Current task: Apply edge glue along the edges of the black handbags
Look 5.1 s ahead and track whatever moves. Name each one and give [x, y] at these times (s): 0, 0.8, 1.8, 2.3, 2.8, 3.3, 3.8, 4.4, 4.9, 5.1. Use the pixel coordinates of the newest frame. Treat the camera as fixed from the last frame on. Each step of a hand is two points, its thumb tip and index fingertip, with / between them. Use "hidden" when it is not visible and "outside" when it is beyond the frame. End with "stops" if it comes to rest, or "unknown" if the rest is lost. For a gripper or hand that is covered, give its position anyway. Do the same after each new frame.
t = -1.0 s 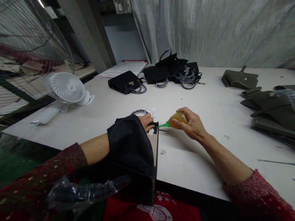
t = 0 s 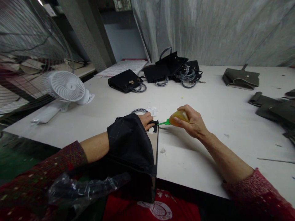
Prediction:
yellow glue bottle with green nozzle: [178, 118] [180, 119] [179, 122] [178, 120] [178, 123] [179, 129] [188, 121] [183, 119] stops
left hand: [154, 124]/[153, 122] [153, 123]/[155, 121] [153, 124]/[155, 124] [154, 123]/[155, 121] [154, 123]/[155, 121] [154, 123]/[152, 123] [153, 123]/[152, 122] [155, 122]/[153, 116] [153, 118]/[151, 118] [151, 117]/[150, 119]
right hand: [175, 118]/[178, 113] [175, 118]/[178, 112] [174, 120]/[176, 115] [174, 120]/[177, 114] [174, 123]/[176, 117] [175, 129]/[175, 122] [183, 119]/[187, 113] [181, 113]/[183, 115] stops

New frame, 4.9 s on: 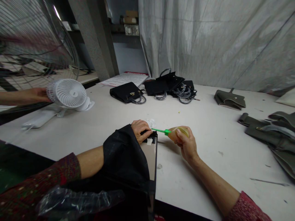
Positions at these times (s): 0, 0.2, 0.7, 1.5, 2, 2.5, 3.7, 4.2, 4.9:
yellow glue bottle with green nozzle: [178, 134] [179, 135] [179, 134] [173, 143] [169, 146] [168, 145] hidden hidden [189, 135]
black handbag with lining pulled out: [127, 171] [127, 171] [127, 171] [127, 171] [127, 171] [126, 171] hidden hidden [125, 177]
left hand: [152, 131]/[150, 131] [150, 130]/[149, 132] [149, 129]/[148, 134] [147, 125]/[148, 124] [151, 130]/[150, 129] [148, 126]/[148, 130] unknown
right hand: [177, 129]/[179, 130] [177, 129]/[179, 130] [178, 132]/[182, 128] [173, 144]/[170, 147] [171, 146]/[168, 150] [169, 146]/[167, 148] unknown

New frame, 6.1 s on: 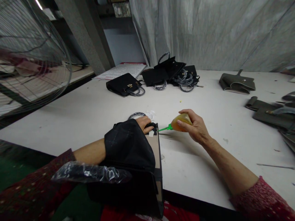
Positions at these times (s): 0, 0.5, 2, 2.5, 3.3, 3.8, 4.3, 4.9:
yellow glue bottle with green nozzle: [181, 123] [178, 122] [181, 123] [179, 126] [181, 130] [180, 135] [179, 124] [179, 123]
right hand: [176, 121]/[178, 114] [175, 121]/[178, 114] [176, 121]/[178, 116] [175, 124]/[177, 118] [176, 129]/[177, 123] [177, 133]/[177, 126] [174, 123]/[176, 117] [175, 121]/[178, 116]

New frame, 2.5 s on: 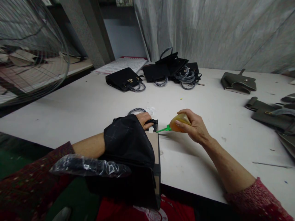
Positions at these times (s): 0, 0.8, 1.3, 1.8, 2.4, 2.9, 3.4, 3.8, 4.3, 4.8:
yellow glue bottle with green nozzle: [179, 123] [182, 127] [181, 132] [179, 121] [180, 120] [182, 117] [178, 123] [178, 130] [180, 136] [180, 135]
right hand: [176, 121]/[178, 115] [177, 126]/[178, 120] [178, 130]/[178, 123] [175, 120]/[177, 114] [176, 118]/[179, 113] [178, 117]/[181, 111] [174, 125]/[175, 117] [173, 130]/[173, 123] [177, 137]/[176, 128] [177, 138]/[177, 129]

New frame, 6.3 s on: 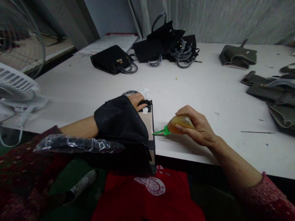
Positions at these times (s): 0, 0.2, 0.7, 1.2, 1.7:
yellow glue bottle with green nozzle: [180, 125] [181, 122] [183, 132] [181, 133] [180, 130]
right hand: [176, 126]/[177, 117] [178, 125]/[179, 116] [177, 133]/[177, 123] stops

